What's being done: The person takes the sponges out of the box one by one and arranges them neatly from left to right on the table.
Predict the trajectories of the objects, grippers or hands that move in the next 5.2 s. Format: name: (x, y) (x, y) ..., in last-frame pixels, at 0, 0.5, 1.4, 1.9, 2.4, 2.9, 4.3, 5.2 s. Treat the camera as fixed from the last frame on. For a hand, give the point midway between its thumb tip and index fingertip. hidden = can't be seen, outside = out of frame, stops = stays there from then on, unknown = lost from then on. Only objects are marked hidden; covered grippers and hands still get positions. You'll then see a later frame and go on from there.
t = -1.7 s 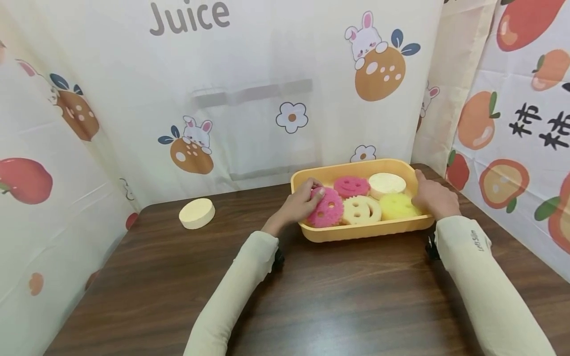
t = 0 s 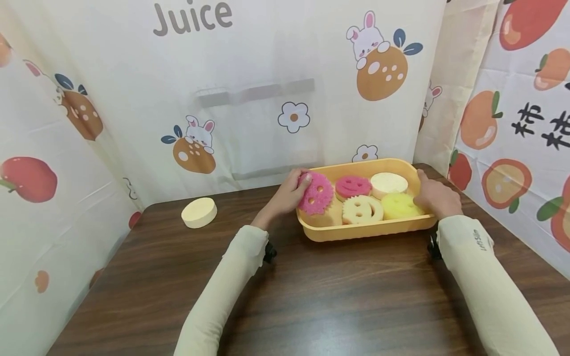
pink smiley sponge: (315, 194) (305, 190) (289, 187) (281, 188) (273, 189) (265, 189) (248, 201) (247, 203)
left hand: (313, 175) (301, 173) (282, 171) (272, 172) (262, 175) (251, 179) (231, 193) (230, 203)

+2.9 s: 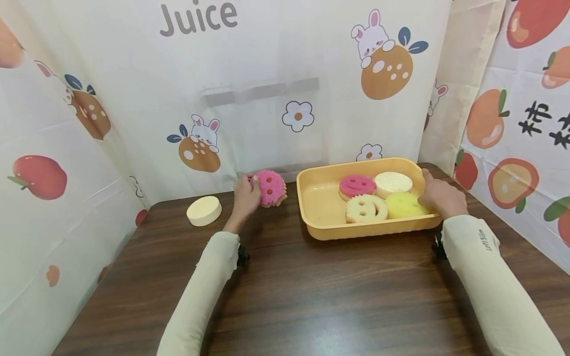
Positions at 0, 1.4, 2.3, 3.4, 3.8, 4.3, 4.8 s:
pink smiley sponge: (269, 188) (253, 199) (251, 201) (248, 203) stops
left hand: (256, 177) (235, 191) (235, 201) (229, 202) (228, 199) (229, 196) (233, 193)

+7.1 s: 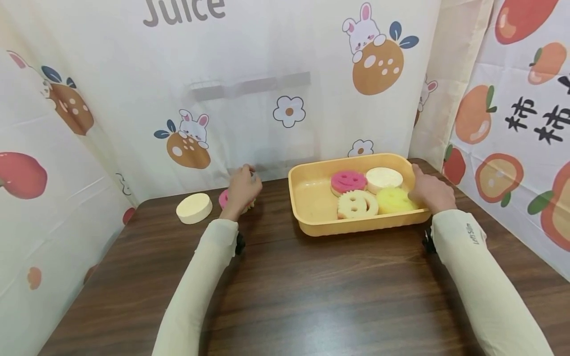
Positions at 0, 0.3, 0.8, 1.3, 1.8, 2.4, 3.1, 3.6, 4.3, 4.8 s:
left hand: (255, 173) (263, 172) (276, 171) (288, 171) (296, 170) (298, 171) (307, 171) (312, 171) (319, 171) (327, 172)

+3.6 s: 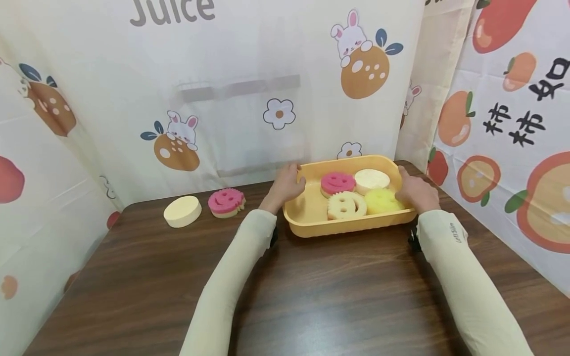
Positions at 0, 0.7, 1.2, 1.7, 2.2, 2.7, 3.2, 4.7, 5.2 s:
left hand: (302, 173) (309, 173) (317, 174) (317, 172) (323, 173) (327, 168) (332, 172) (334, 158) (341, 165)

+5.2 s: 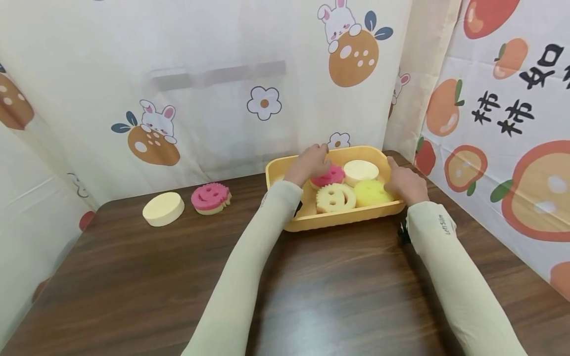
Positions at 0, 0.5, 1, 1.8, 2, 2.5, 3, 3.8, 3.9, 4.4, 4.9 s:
pink smiley sponge: (328, 177) (328, 177) (328, 177) (329, 175) (329, 175) (329, 174) (329, 172) (331, 169) (330, 168) (330, 160) (325, 154)
left hand: (329, 156) (329, 162) (329, 164) (327, 165) (327, 166) (327, 165) (328, 163) (326, 157) (326, 156) (324, 148) (320, 142)

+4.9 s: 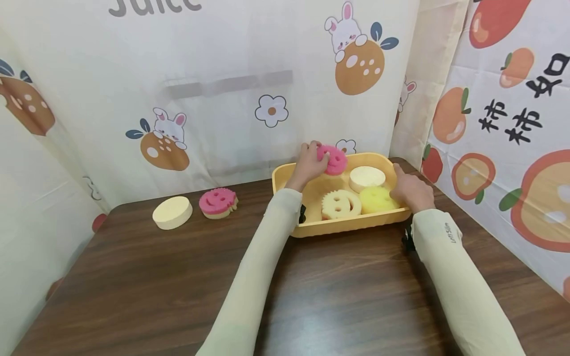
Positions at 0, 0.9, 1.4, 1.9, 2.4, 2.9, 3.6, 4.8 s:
pink smiley sponge: (331, 160) (325, 145) (310, 147) (291, 149) (275, 160) (264, 168) (252, 180) (257, 191)
left hand: (326, 149) (317, 134) (302, 133) (283, 136) (269, 146) (255, 154) (244, 167) (252, 177)

